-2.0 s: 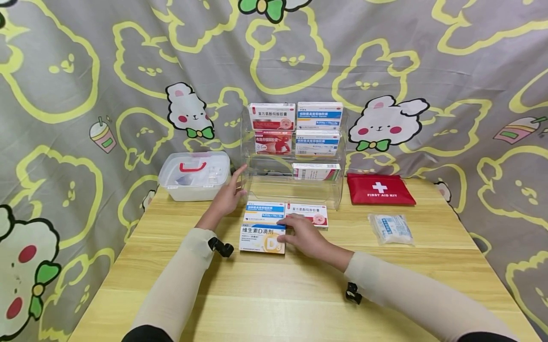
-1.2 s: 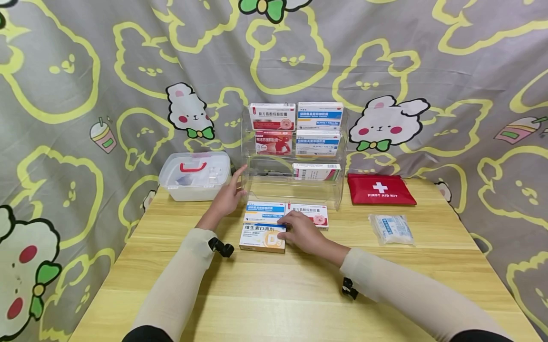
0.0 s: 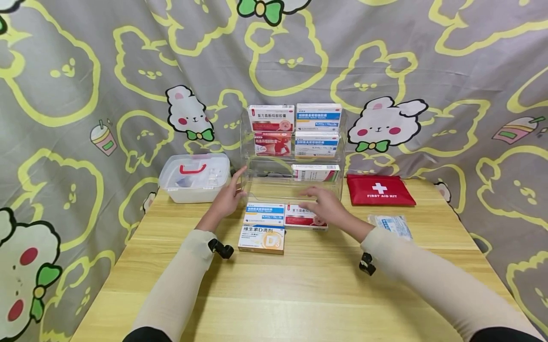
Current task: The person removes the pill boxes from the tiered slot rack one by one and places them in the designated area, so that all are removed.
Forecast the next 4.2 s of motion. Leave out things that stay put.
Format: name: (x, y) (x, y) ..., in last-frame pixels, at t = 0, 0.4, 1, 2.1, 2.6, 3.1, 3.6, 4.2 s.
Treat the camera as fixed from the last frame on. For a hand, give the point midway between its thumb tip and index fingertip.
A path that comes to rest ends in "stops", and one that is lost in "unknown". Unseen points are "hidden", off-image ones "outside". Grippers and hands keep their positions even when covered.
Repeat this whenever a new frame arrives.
right hand: (299, 201) (310, 185) (323, 171) (325, 170) (325, 171) (326, 170) (326, 169) (326, 164)

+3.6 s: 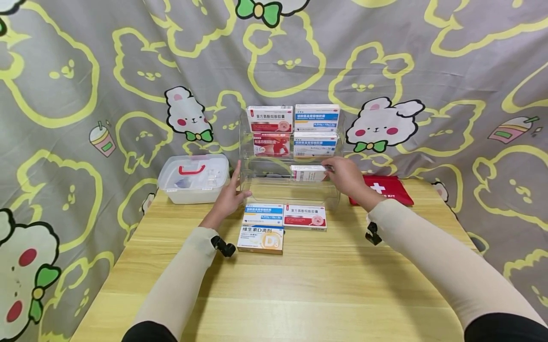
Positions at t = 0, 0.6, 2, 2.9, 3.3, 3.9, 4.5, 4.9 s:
white, magenta and green pill box: (313, 173) (311, 168) (309, 178) (310, 220) (310, 233) (310, 241) stops
right hand: (325, 169) (324, 164) (325, 174) (323, 214) (323, 225) (321, 233) stops

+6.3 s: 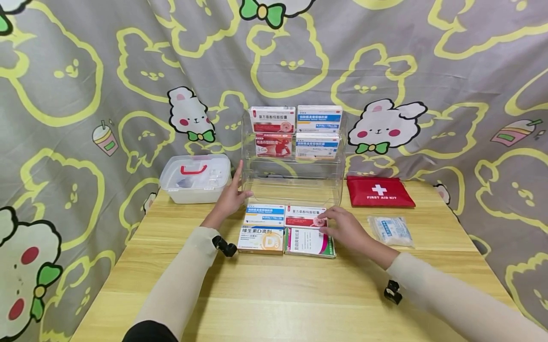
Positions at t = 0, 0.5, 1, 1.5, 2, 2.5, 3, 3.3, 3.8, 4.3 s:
right hand: (320, 225) (310, 195) (299, 170) (292, 146) (287, 131) (286, 136) (285, 140) (284, 140) (285, 136) (286, 131)

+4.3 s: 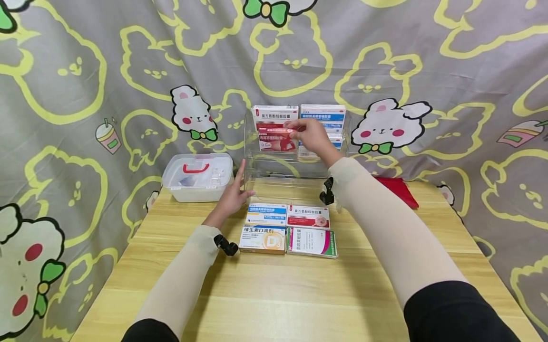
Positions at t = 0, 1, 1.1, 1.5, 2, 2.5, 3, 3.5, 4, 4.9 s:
red ibuprofen box: (277, 140) (273, 134) (272, 136) (269, 155) (276, 184) (281, 212) (281, 242) (276, 265) (274, 269) (270, 268)
right hand: (288, 130) (288, 125) (286, 127) (285, 145) (293, 174) (297, 202) (295, 231) (289, 253) (285, 262) (282, 261)

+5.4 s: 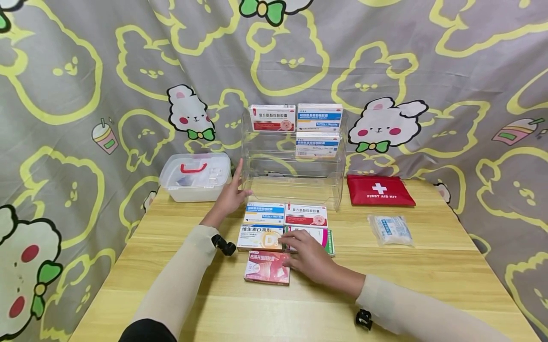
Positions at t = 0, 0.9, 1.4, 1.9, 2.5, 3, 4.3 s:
right hand: (279, 253) (276, 254) (278, 249) (292, 218) (306, 176) (320, 146) (326, 136)

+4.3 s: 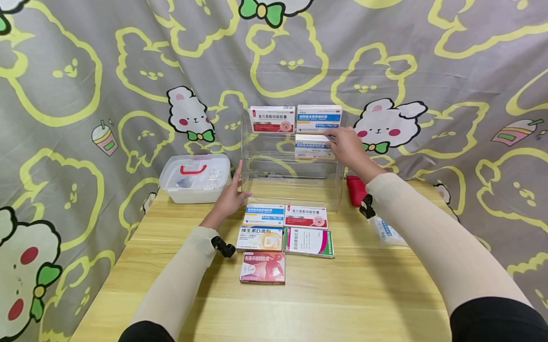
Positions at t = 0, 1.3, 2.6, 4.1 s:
blue and white pill box: (316, 146) (316, 139) (315, 159) (312, 253)
right hand: (326, 137) (327, 130) (328, 151) (321, 239)

